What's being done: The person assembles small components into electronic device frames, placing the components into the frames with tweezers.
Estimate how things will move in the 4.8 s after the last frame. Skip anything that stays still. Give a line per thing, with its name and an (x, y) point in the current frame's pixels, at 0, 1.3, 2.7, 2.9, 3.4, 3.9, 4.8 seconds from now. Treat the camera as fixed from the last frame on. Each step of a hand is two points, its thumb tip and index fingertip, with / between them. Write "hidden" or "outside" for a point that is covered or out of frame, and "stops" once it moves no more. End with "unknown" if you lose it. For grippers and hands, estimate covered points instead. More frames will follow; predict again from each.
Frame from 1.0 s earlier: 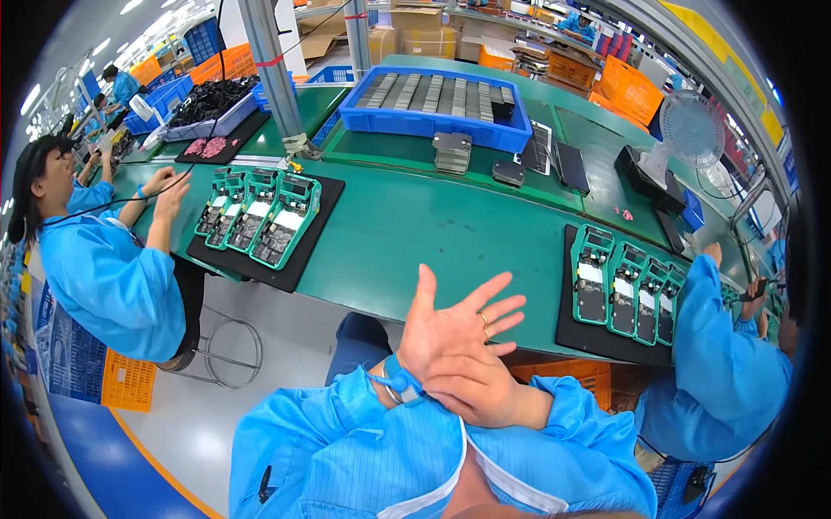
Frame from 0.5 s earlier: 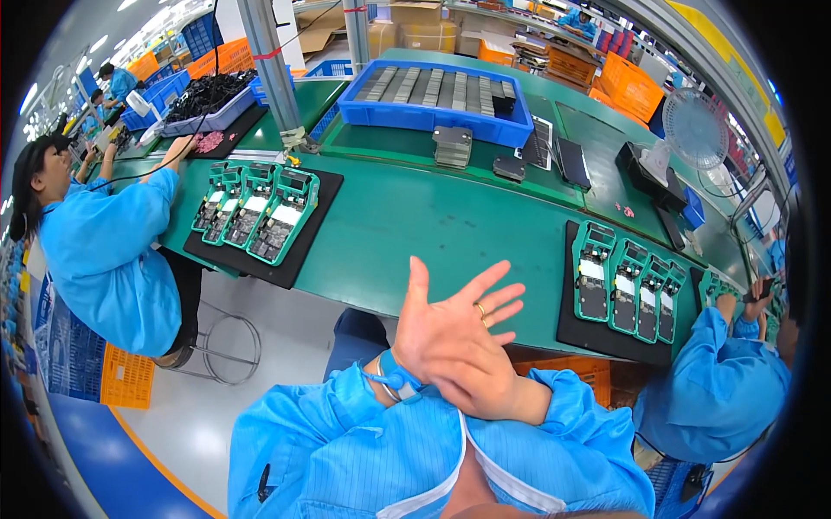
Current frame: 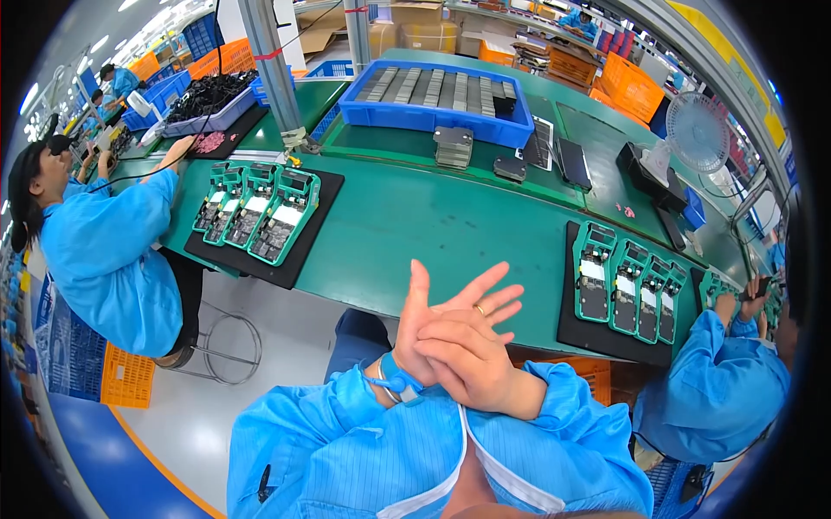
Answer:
left hand: (406, 259)/(501, 269) (412, 260)/(491, 250) (405, 256)/(492, 266) (400, 253)/(490, 266) (405, 258)/(498, 273) unknown
right hand: (430, 361)/(421, 349) (449, 379)/(442, 363) (427, 370)/(410, 342) (429, 387)/(407, 367) (431, 361)/(415, 339) stops

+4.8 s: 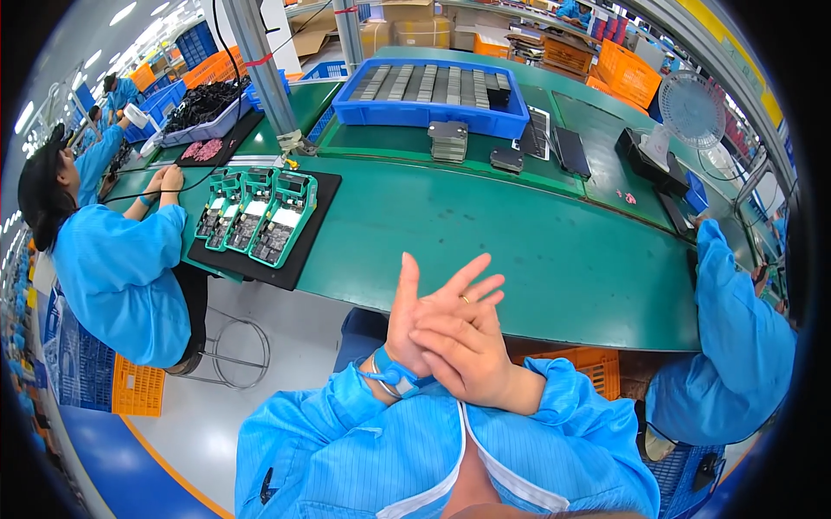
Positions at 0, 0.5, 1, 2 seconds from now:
right hand: (432, 354)/(418, 339) (431, 362)/(418, 346) (436, 364)/(429, 357) (398, 340)/(380, 318)

